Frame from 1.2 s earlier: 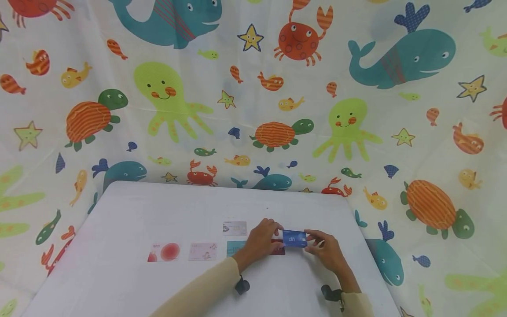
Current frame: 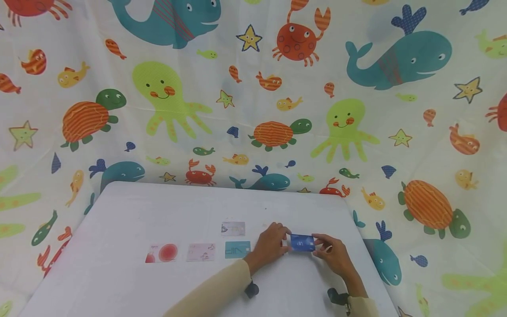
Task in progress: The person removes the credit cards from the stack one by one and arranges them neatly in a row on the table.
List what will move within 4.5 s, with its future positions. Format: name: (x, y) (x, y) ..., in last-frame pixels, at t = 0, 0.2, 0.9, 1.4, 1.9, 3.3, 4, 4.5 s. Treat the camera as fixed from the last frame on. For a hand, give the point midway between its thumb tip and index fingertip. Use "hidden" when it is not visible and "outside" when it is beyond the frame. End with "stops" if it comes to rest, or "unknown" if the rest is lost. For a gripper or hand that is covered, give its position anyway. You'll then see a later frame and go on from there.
right hand: (309, 244) (311, 245) (313, 247) (314, 248) (313, 249) (311, 249) (306, 242) (297, 235)

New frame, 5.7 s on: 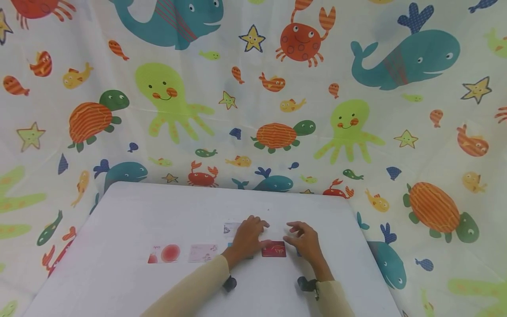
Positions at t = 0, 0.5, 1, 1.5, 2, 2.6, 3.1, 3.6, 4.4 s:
left hand: (267, 234) (258, 230) (250, 229) (243, 228) (237, 227) (229, 227) (224, 228) stops
right hand: (282, 231) (275, 229) (267, 229) (261, 228) (256, 227) (247, 229) (241, 230) stops

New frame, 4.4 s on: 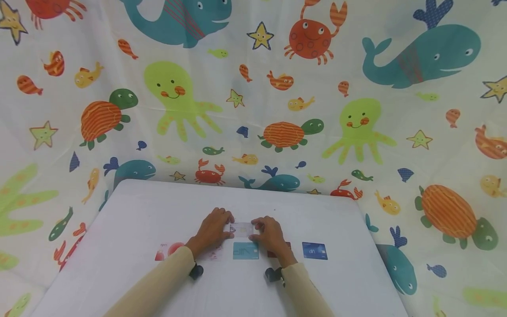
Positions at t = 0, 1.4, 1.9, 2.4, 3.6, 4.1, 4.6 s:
silver-white patterned card: (242, 230) (239, 225) (242, 224) (248, 225) (259, 229) (262, 230) (267, 231)
left hand: (230, 230) (230, 226) (232, 226) (237, 226) (244, 227) (248, 227) (252, 228)
right hand: (246, 230) (246, 227) (247, 225) (252, 226) (262, 228) (266, 229) (270, 230)

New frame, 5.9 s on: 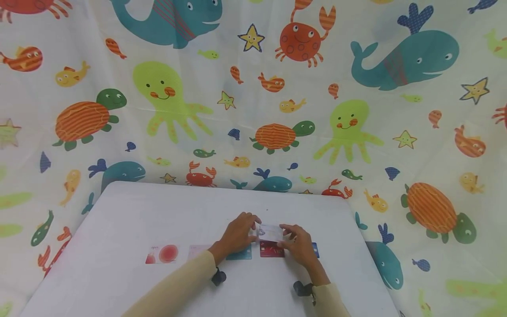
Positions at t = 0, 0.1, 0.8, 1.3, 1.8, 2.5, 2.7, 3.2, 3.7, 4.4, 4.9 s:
silver-white patterned card: (270, 232) (271, 233) (276, 233) (280, 233) (286, 236) (294, 240) (296, 240) (302, 242) (308, 244) (315, 246) (319, 247)
left hand: (257, 230) (258, 231) (263, 231) (267, 231) (272, 234) (280, 237) (282, 238) (288, 240) (294, 243) (302, 243) (305, 244)
right hand: (275, 235) (275, 235) (281, 235) (285, 235) (292, 238) (299, 241) (301, 242) (307, 244) (313, 246) (320, 248) (324, 249)

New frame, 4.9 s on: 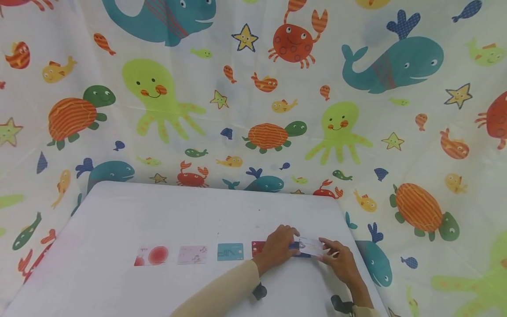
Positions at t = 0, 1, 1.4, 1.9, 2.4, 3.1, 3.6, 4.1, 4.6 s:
silver-white patterned card: (311, 247) (314, 248) (316, 249) (317, 249) (317, 249) (319, 248) (321, 247) (325, 249) (326, 249)
left hand: (296, 244) (300, 245) (303, 246) (303, 246) (304, 246) (307, 246) (309, 245) stops
right hand: (315, 249) (320, 251) (321, 252) (322, 252) (323, 252) (326, 251) (329, 250) (332, 254) (333, 255)

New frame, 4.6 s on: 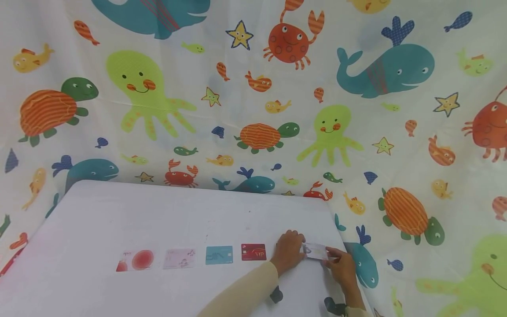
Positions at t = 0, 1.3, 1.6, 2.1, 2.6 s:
left hand: (302, 248) (300, 251) (300, 250) (298, 244) (294, 235)
right hand: (322, 256) (321, 256) (320, 255) (318, 250) (309, 239)

